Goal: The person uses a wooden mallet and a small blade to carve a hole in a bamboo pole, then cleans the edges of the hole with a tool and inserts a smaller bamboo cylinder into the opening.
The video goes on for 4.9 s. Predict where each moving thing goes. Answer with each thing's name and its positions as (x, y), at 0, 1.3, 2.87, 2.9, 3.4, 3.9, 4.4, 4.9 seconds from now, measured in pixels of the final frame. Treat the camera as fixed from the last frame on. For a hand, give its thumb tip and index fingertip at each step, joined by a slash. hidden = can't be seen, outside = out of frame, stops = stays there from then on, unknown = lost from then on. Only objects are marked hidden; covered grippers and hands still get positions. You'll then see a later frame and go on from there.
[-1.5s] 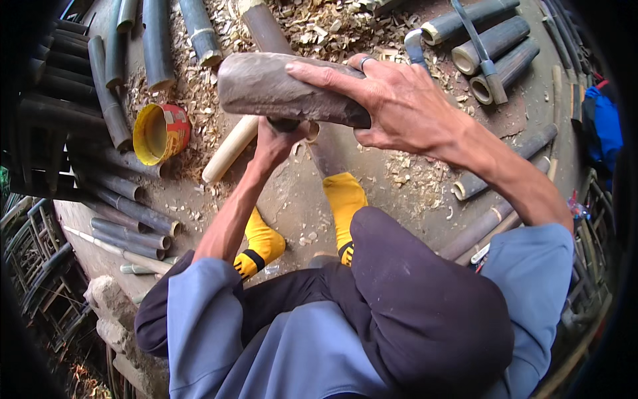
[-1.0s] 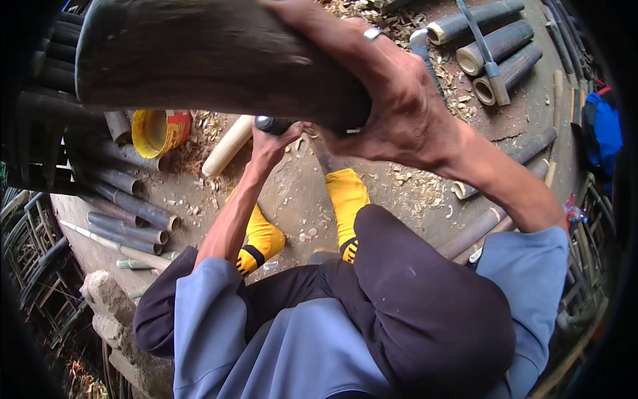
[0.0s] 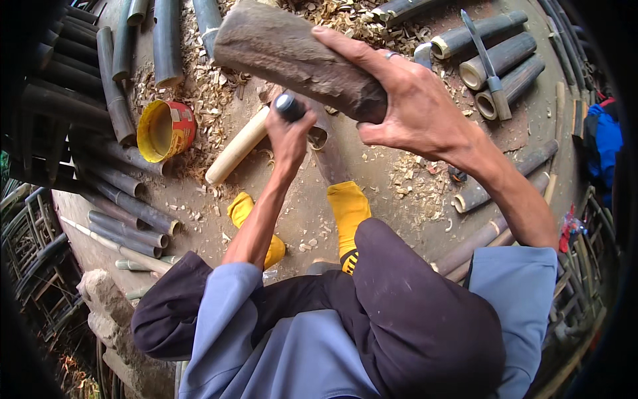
wooden mallet block: (299, 62) (398, 127) (208, 122) (205, 117) (313, 91) (360, 57) (373, 104) (327, 102)
black-handled chisel: (290, 108) (269, 117) (319, 114) (326, 109) (343, 100) (344, 92) (290, 118) (360, 121)
left hand: (313, 111)/(304, 103) (289, 123)/(263, 108) (334, 102)/(319, 102) (339, 100)/(321, 102) (357, 79)/(342, 81) (357, 81)/(341, 76) (311, 101)/(297, 108) (385, 115)/(375, 98)
right hand: (372, 114)/(325, 36) (421, 169)/(428, 91) (339, 149)/(241, 88) (332, 151)/(233, 81) (393, 110)/(328, 28) (402, 109)/(381, 16) (415, 148)/(398, 63) (400, 158)/(371, 62)

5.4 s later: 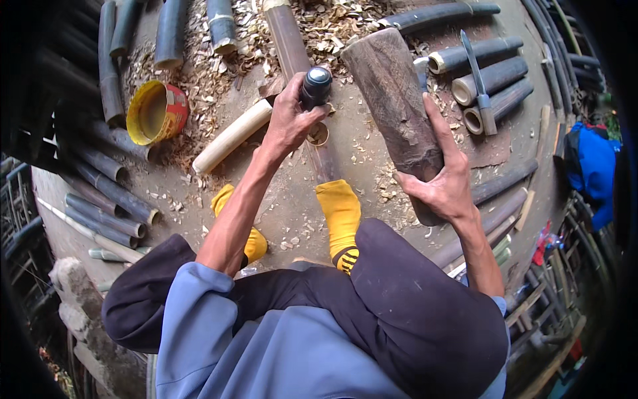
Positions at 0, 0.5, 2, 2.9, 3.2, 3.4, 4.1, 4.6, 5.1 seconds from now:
wooden mallet block: (399, 115) (338, 111) (378, 164) (380, 174) (374, 178) stops
black-handled chisel: (315, 90) hidden (334, 158) (371, 173) (434, 206) (449, 185) (472, 166) stops
dark blue-grey bamboo pole: (220, 23) (220, 23) (220, 23) (220, 23) (220, 23) (220, 23) outside (184, 31) (182, 123)
left hand: (331, 103)/(319, 80) (323, 120)/(318, 101) (355, 145)/(339, 138) (394, 177)/(394, 160) (413, 216)/(452, 211) (330, 113)/(344, 81) (238, 25)/(216, 27) (192, 52)/(196, 63) (198, 221)/(192, 213)
right hand: (407, 172)/(425, 95) (378, 176)/(366, 105) (391, 217)/(408, 159) (378, 213)/(397, 177) (438, 191)/(432, 171) (459, 172)/(464, 169) (402, 146)/(405, 126) (416, 189)/(416, 169) (418, 201)/(420, 183)

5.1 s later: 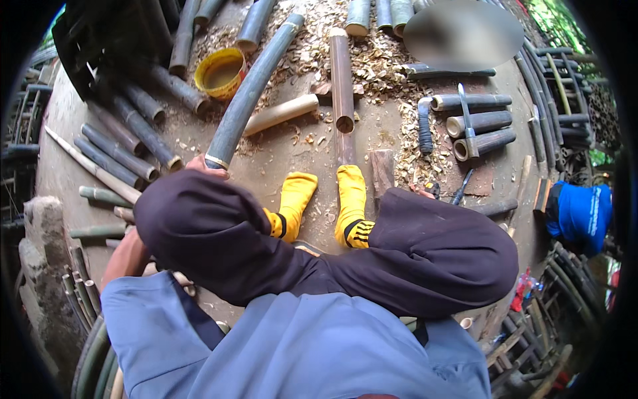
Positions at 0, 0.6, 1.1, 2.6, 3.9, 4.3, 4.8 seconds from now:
brown bamboo pole with hole: (344, 118) (344, 118) (347, 129) (296, 150) (305, 155) (294, 163) (286, 160)
dark blue-grey bamboo pole: (249, 90) (252, 93) (278, 55) (290, 129) (297, 138) (289, 140) (280, 140)
short pale bamboo cylinder: (282, 113) (281, 109) (306, 49) stops
curved knife with wrapped handle: (425, 126) (425, 126) (425, 126) (425, 126) (425, 126) (425, 126) (405, 139)
left hand: (224, 176)/(218, 171) (260, 137)/(256, 111) (284, 72)/(268, 53) (265, 147)/(274, 123) (268, 183)/(273, 132) (265, 182)/(268, 132) (280, 174)/(276, 127)
right hand: (415, 208)/(418, 195) (466, 161)/(458, 142) (336, 151)/(353, 139) (409, 131)/(418, 129) (369, 136)/(381, 128) (393, 126)/(404, 123) (431, 123)/(441, 118)

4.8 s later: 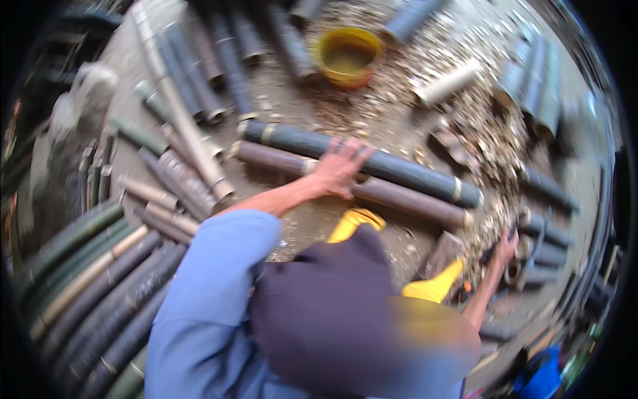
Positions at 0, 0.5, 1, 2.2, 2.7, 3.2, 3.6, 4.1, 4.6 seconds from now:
curved knife with wrapped handle: (480, 236) (451, 240) (469, 242) (371, 212) (375, 209) (356, 201) (354, 203) (452, 145) (493, 243)
left hand: (349, 195)/(373, 148) (348, 187)/(372, 143) (327, 189)/(350, 141) (321, 186)/(345, 140) (320, 190)/(344, 144) unknown
right hand: (506, 229)/(516, 229) (469, 220)/(469, 222) (483, 235)/(480, 234) (370, 212)/(380, 192) (372, 208)/(379, 192) (353, 202)/(360, 183) (349, 201)/(358, 187) (447, 124)/(452, 113) (482, 244)/(497, 242)

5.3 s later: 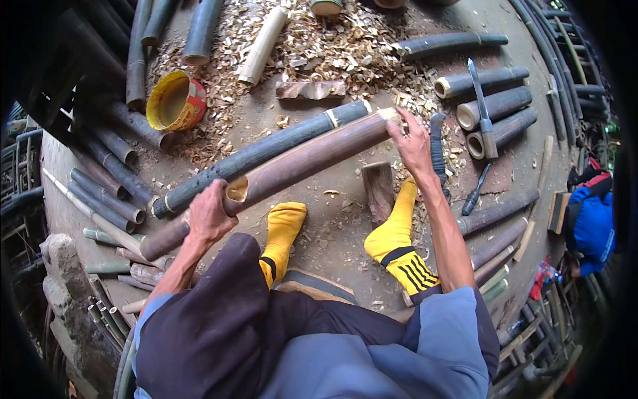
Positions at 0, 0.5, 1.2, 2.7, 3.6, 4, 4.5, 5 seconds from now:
brown bamboo pole with hole: (264, 182) (222, 108) (232, 63) (362, 28) (411, 109) (416, 91) (418, 96) (385, 54)
left hand: (232, 216)/(224, 186) (174, 98)/(189, 77) (146, 39)/(185, 6) (393, 82)/(362, 29) (331, 100)/(365, 98) (304, 93)/(346, 84) (305, 92)/(351, 85) (344, 39)/(357, 14)
right hand: (390, 125)/(400, 107) (304, 200)/(304, 140) (331, 176)/(337, 137) (386, 155)/(403, 129) (595, 211)/(608, 150) unknown

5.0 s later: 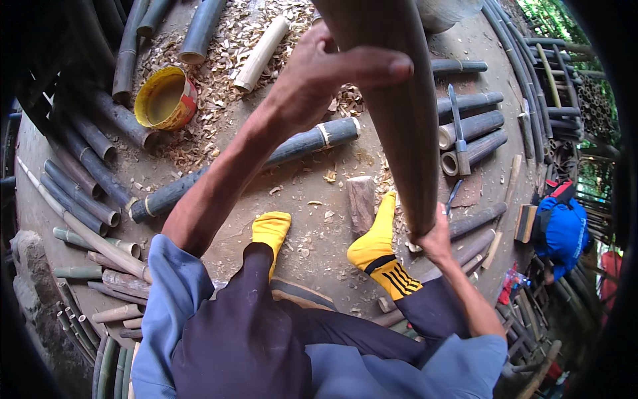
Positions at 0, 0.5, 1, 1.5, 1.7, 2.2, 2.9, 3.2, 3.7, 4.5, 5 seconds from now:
wooden mallet block: (361, 206) (361, 206) (361, 206) (361, 206) (361, 206) (361, 206) (361, 206) (361, 206) (361, 206) (366, 204) (348, 169)
brown bamboo pole with hole: (394, 80) (387, 86) (281, 92) (215, 48) stops
dark blue-grey bamboo pole: (274, 155) (274, 155) (274, 155) (269, 163) (277, 124) (310, 144) stops
long machete: (458, 130) (458, 130) (458, 130) (458, 130) (458, 130) (458, 130) (458, 130) (456, 130) (460, 123) (273, 130) (256, 142)
left hand: (397, 71)/(397, 47) (395, 80)/(391, 55) (257, 109)/(244, 88) (236, 202)/(232, 172) (279, 154)/(270, 128) (317, 168)/(303, 160) (252, 173)/(246, 160) (154, 192)/(153, 180) (230, 163)/(232, 143) (247, 142)/(239, 138) (248, 142)/(228, 142)
right hand: (415, 231)/(427, 202) (408, 232)/(419, 203) (287, 192)/(296, 161) (307, 164)/(316, 144) (276, 203)/(304, 170) (299, 223)/(321, 207) (481, 168)/(487, 147) (457, 181)/(465, 166) (448, 146)/(457, 145) (356, 233)/(370, 205) (342, 191)/(364, 150)

